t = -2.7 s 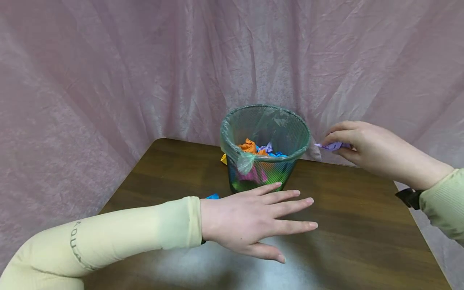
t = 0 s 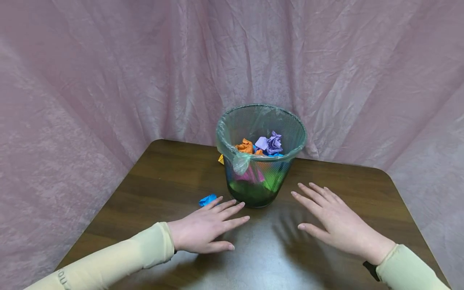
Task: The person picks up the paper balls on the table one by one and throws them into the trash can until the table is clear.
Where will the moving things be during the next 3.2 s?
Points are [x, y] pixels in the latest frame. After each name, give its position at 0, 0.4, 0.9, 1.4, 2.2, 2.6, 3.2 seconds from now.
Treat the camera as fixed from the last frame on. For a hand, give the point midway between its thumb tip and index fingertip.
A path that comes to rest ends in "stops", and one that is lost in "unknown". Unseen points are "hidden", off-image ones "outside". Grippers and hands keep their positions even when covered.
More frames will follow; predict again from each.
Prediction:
blue crumpled paper ball: [209, 201] [209, 201] [211, 209] [210, 209] [207, 210] [204, 204] [192, 171]
left hand: [239, 231] [221, 217] [214, 215] [210, 213] [206, 213] [203, 206] [193, 175]
right hand: [293, 208] [267, 230] [236, 240] [231, 237] unknown

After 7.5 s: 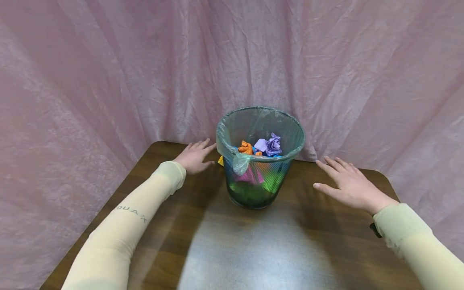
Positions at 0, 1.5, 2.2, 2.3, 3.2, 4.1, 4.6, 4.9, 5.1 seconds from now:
yellow crumpled paper ball: [220, 161] [216, 159] [209, 188] [209, 190] [214, 193] [193, 176] [190, 140] [203, 121] [215, 118]
left hand: [214, 153] [218, 169] [204, 197] [204, 200] [220, 189] [194, 176] [195, 141] [208, 124] [220, 120]

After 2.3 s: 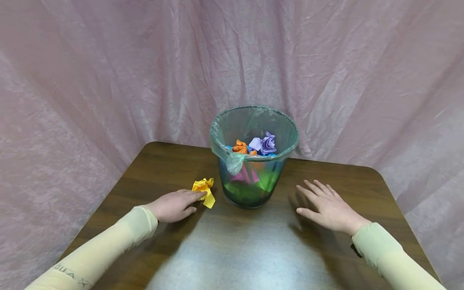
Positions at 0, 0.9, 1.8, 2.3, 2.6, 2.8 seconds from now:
yellow crumpled paper ball: [204, 191] [210, 193] [187, 177] [183, 141] [196, 121] [208, 118]
left hand: [199, 200] [215, 189] [188, 177] [188, 141] [201, 123] [213, 119]
right hand: [295, 197] [290, 201] [301, 191] [312, 169] [309, 154] unknown

